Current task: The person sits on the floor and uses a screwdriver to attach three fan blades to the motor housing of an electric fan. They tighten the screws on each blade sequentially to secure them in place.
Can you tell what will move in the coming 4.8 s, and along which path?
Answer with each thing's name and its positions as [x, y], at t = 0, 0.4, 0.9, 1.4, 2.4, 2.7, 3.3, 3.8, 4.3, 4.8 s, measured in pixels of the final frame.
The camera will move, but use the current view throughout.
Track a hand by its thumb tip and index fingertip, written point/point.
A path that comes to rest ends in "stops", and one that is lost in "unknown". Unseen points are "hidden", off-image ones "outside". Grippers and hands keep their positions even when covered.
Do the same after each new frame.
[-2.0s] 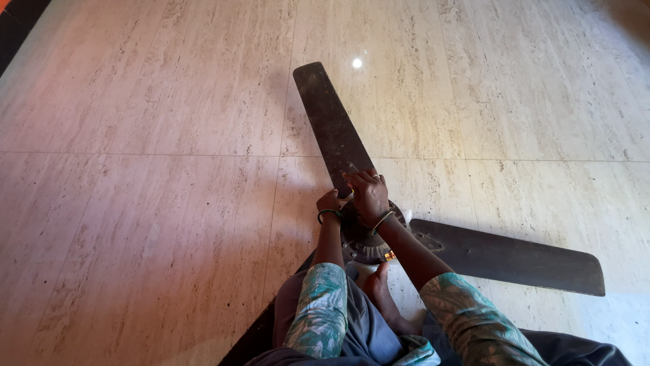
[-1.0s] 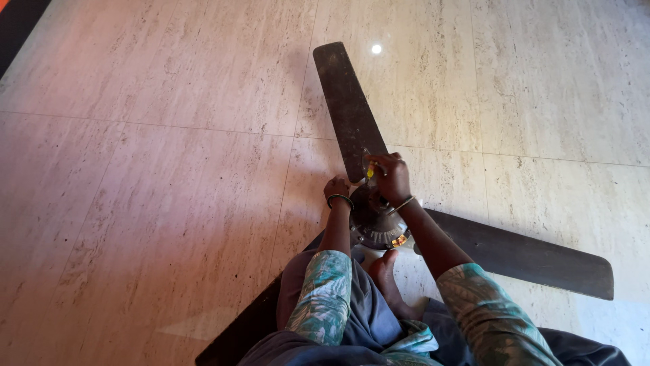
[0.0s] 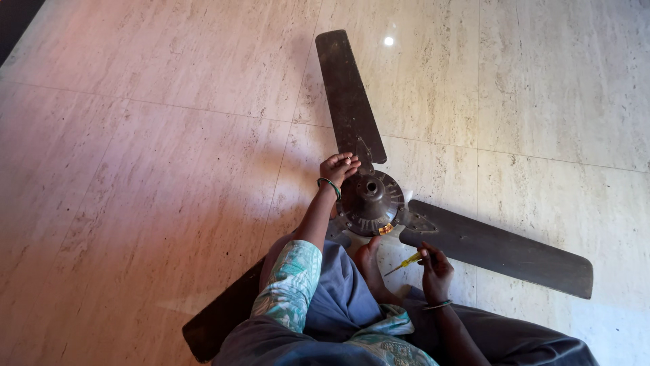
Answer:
yellow-handled screwdriver: [409, 261] [406, 259] [396, 250] [400, 251] [401, 247] [400, 247] [400, 247] [403, 240] [379, 149] [380, 151]
left hand: [349, 160]/[350, 156] [368, 152]/[368, 150] [367, 163]/[369, 158] [348, 144]/[345, 141] [348, 135]/[345, 132] [350, 133]/[347, 130] [369, 163]/[370, 158] [368, 173]/[371, 169] [373, 170]/[373, 161] [372, 172]/[370, 147]
right hand: [423, 251]/[423, 244] [421, 250]/[420, 243] [413, 242]/[412, 235] [416, 242]/[414, 236] [412, 233]/[410, 228] [412, 231]/[410, 227] [411, 232]/[410, 228] [415, 230]/[416, 224] [386, 145]/[389, 135] [384, 149]/[388, 140]

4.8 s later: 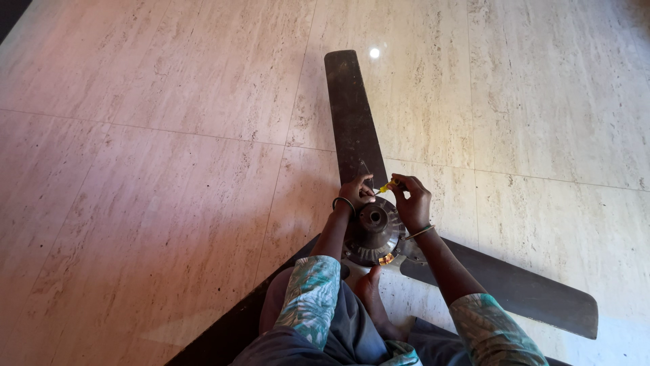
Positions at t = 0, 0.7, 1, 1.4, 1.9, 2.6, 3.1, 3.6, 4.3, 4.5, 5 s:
dark brown three-blade ceiling fan: [372, 232] [372, 231] [370, 230] [373, 233] [371, 237] [380, 239] stops
left hand: [374, 200]/[371, 174] [372, 198]/[373, 181] [370, 195]/[373, 181] [355, 206]/[354, 193] [360, 230]/[354, 219] [374, 239]/[364, 211] [386, 240]/[369, 200] [384, 239]/[374, 207] [384, 238]/[375, 207] [385, 237]/[375, 208] [390, 246]/[381, 205]
right hand: [390, 185]/[395, 175] [383, 184]/[381, 174] [378, 184]/[374, 173] [375, 175]/[374, 171] [373, 173]/[380, 177] [375, 180]/[377, 173] [373, 179]/[376, 177] [375, 179]/[376, 177] [372, 180]/[372, 176] [375, 178]/[375, 176] [402, 173]/[400, 172]

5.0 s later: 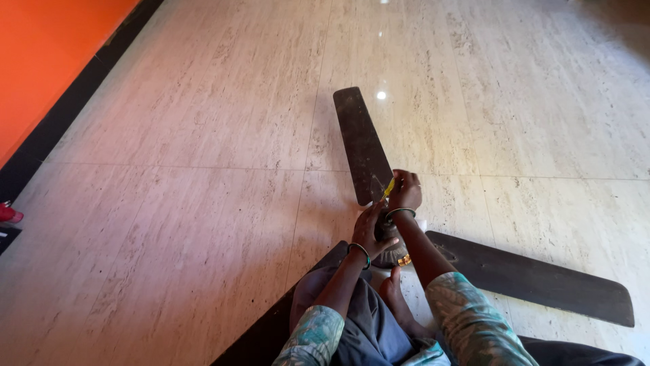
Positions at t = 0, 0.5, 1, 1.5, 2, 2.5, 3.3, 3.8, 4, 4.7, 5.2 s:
yellow-handled screwdriver: [389, 189] [411, 193] [395, 193] [385, 197] [384, 196] [383, 196] [383, 198] [381, 198] hidden hidden hidden
brown cone-shaped fan canopy: [384, 229] [375, 226] [333, 211] [341, 215] [344, 216] [345, 217] [365, 225] [381, 228] [378, 229] hidden hidden
left hand: [396, 239]/[382, 202] [384, 230]/[374, 215] [305, 212]/[312, 208] [312, 213]/[319, 210] [314, 212]/[321, 208] [315, 212]/[321, 208] [369, 221]/[360, 208] [389, 246]/[379, 212] [391, 246]/[373, 211] [389, 240]/[366, 209] [401, 287]/[396, 242]
right hand: [398, 173]/[397, 173] [421, 187]/[425, 183] [399, 187]/[399, 178] [388, 193]/[383, 185] [390, 193]/[381, 186] [389, 194]/[381, 186] [386, 193]/[379, 183] [381, 190]/[380, 182] [380, 189]/[382, 185] [366, 196]/[366, 188] [377, 191]/[378, 177]

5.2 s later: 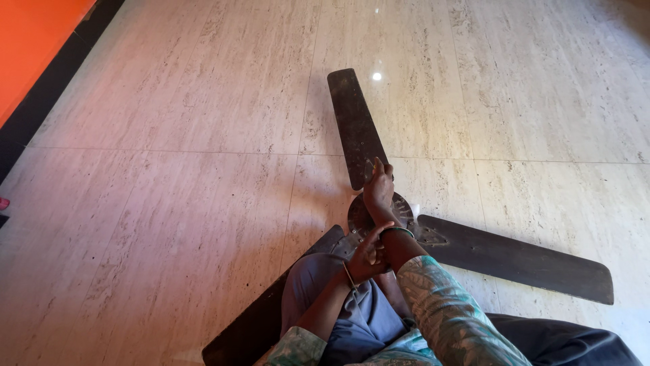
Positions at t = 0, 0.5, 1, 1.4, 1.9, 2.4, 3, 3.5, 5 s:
left hand: [394, 266]/[391, 222] [361, 216]/[352, 194] [382, 220]/[368, 195] [383, 219]/[369, 196] [357, 192]/[357, 176] [367, 167]/[374, 167] [377, 176]/[378, 165] [382, 169]/[376, 160] [392, 178]/[375, 174]
right hand: [373, 172]/[375, 158] [367, 177]/[368, 171] [369, 174]/[372, 170] [372, 172]/[373, 166] [372, 169]/[376, 169] [370, 171]/[374, 171] [566, 279]/[566, 271] [538, 253]/[540, 251] [515, 254]/[516, 250]

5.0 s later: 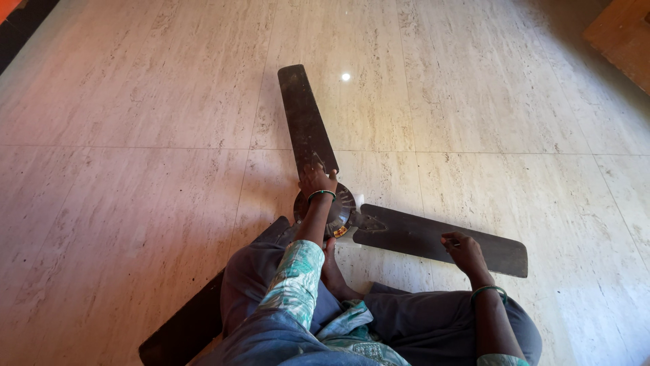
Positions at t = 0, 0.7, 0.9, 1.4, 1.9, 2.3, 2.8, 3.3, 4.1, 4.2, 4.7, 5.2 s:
yellow-handled screwdriver: hidden [340, 182] [339, 183] [334, 177] [341, 179] [373, 170] [354, 199] [317, 170] hidden hidden hidden hidden
left hand: [334, 171]/[318, 167] [323, 174]/[316, 164] [318, 171]/[318, 169] [353, 185]/[354, 182] [358, 182]/[357, 182] [368, 160]/[370, 157] [355, 194]/[361, 189] [313, 173]/[315, 166] [317, 171]/[309, 170] stops

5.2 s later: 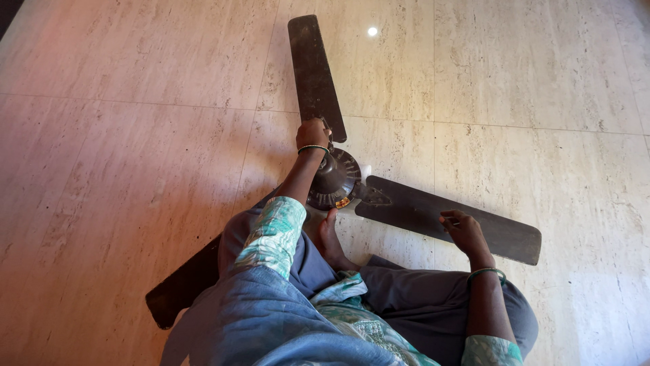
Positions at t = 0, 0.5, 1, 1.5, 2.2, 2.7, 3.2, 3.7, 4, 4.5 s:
left hand: [328, 132]/[321, 132] [329, 134]/[322, 134] [326, 135]/[321, 135] [324, 143]/[317, 125] [319, 144]/[316, 137] [318, 144]/[316, 137] [332, 139]/[328, 132] [325, 136]/[322, 127] stops

